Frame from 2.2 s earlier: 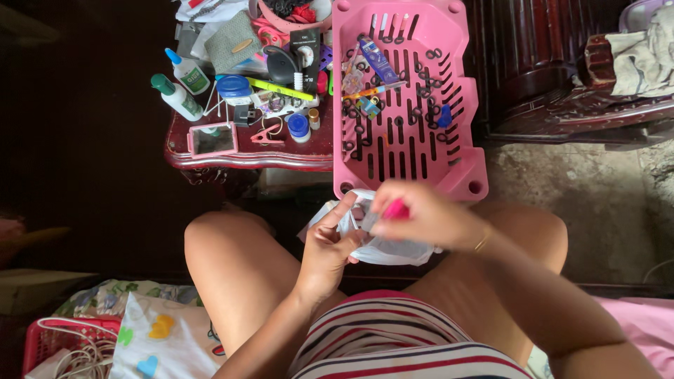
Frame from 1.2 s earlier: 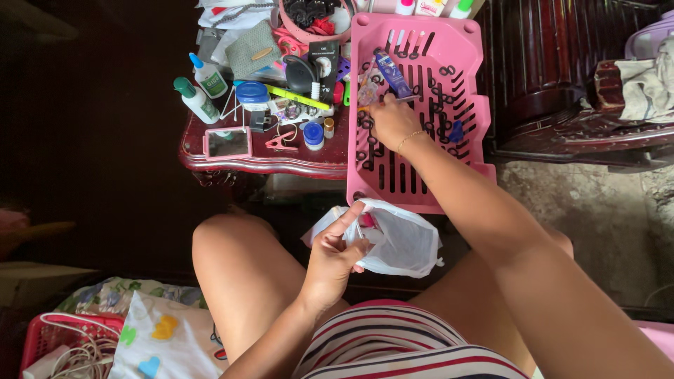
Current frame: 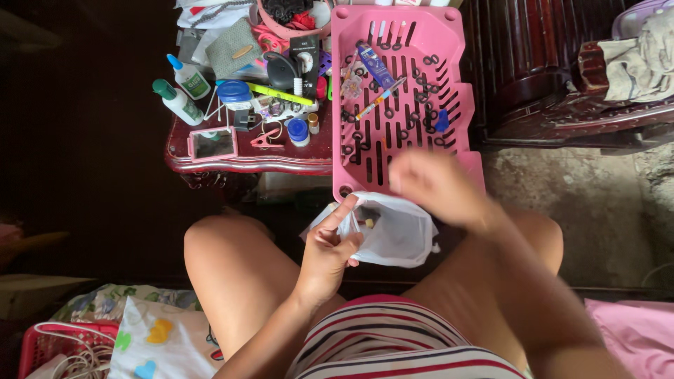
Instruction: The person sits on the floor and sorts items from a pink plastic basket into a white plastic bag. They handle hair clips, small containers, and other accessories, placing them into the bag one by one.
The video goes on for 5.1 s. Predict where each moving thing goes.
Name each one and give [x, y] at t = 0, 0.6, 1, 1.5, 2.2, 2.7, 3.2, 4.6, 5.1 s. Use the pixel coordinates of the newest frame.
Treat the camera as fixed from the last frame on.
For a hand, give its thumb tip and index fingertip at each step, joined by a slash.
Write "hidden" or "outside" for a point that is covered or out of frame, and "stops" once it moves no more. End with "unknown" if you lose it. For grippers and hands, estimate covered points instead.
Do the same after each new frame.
white plastic bag: [385, 230] [377, 235] [379, 235] [384, 236] [386, 240] [381, 240] [383, 240] [382, 240] [376, 243]
clear flower hair clip: [352, 85] [354, 99] [380, 132] stops
blue tube: [376, 66] [376, 66] [376, 66] [379, 73] [397, 88] [413, 102] stops
pale pink pencil: [351, 65] [351, 65] [351, 65] [351, 65] [351, 65] [350, 66] [369, 87] [396, 147] [378, 236]
left hand: [361, 238]/[355, 199] [359, 239]/[354, 200] [359, 237]/[353, 200] [359, 240]/[355, 204] [364, 246]/[361, 211] [361, 246]/[360, 210] [361, 246]/[362, 211] [358, 246]/[353, 208] [355, 242]/[352, 204]
right hand: [397, 185]/[396, 182] [355, 109]/[354, 95] [380, 118]/[382, 112] [389, 96]/[387, 75] [376, 66]/[365, 62] [368, 64]/[364, 66] [359, 83]/[367, 82] [402, 145]/[396, 150] [394, 130]/[387, 126]

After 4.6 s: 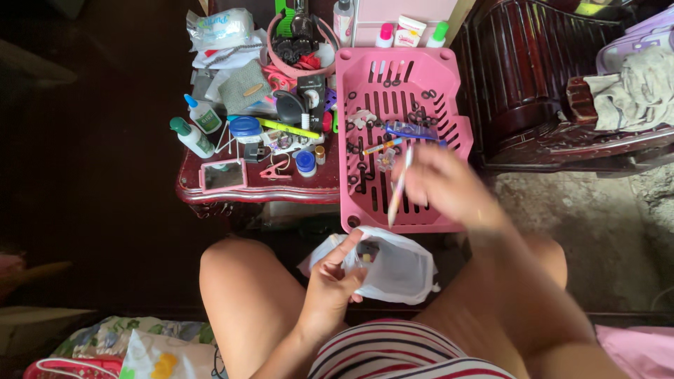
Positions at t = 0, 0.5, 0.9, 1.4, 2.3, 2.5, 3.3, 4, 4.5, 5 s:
white plastic bag: [388, 265] [382, 269] [374, 270] [370, 269] [389, 279] [395, 279] [394, 292] [398, 285] [386, 288] [378, 288]
small dark item with yellow tip: [368, 252] [368, 248] [363, 248] [359, 247] [380, 254] [386, 252] [380, 271] [376, 280] [365, 276] [357, 274]
pale pink pencil: [400, 185] [384, 263] [374, 264] [371, 263] [393, 270] [397, 272] [398, 278] [399, 285] [387, 284] [377, 282]
white flower hair clip: [363, 118] [363, 118] [358, 125] [374, 145] [370, 149] stops
orange and blue pen: [382, 146] [382, 146] [382, 146] [382, 146] [382, 146] [382, 146] [382, 146] [382, 146] [381, 129] [283, 157]
left hand: [365, 272]/[359, 234] [362, 267]/[358, 230] [361, 269]/[359, 228] [357, 266]/[354, 229] [375, 280]/[373, 241] [381, 279]/[378, 239] [380, 295]/[375, 247] [369, 304]/[369, 256] [360, 295]/[356, 251] [354, 297]/[352, 252]
right hand: [404, 174]/[399, 178] [396, 159]/[389, 156] [356, 129]/[364, 117] [375, 144]/[378, 138] [421, 186]/[421, 183] [417, 195]/[416, 192] [396, 293]/[392, 270] [414, 156]/[415, 153] [400, 140]/[391, 136] [310, 165]/[304, 160]

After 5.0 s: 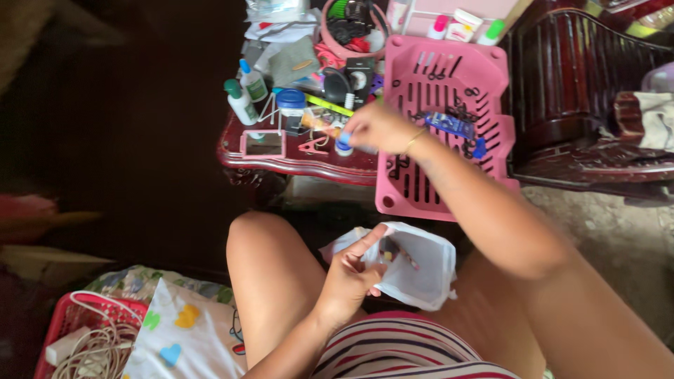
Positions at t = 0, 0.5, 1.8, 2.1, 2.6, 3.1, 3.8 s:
white plastic bag: [409, 265] [395, 260] [409, 261] [415, 260] [415, 260] [422, 249] [386, 268]
small dark item with yellow tip: [389, 249] [375, 245] [392, 243] [397, 244] [396, 246] [400, 247] hidden
pale pink pencil: [409, 259] [392, 256] [412, 256] [418, 256] [416, 258] [425, 248] hidden
orange and blue pen: [329, 130] [325, 145] [339, 150] stops
small blue plastic piece: [479, 148] [479, 148] hidden hidden [446, 198] [414, 246] hidden
right hand: [351, 142]/[346, 137] [349, 146]/[350, 152] [467, 143]/[469, 146] [465, 146]/[464, 145] [455, 217]/[449, 204] [442, 279]/[439, 220] [388, 271]/[381, 260]

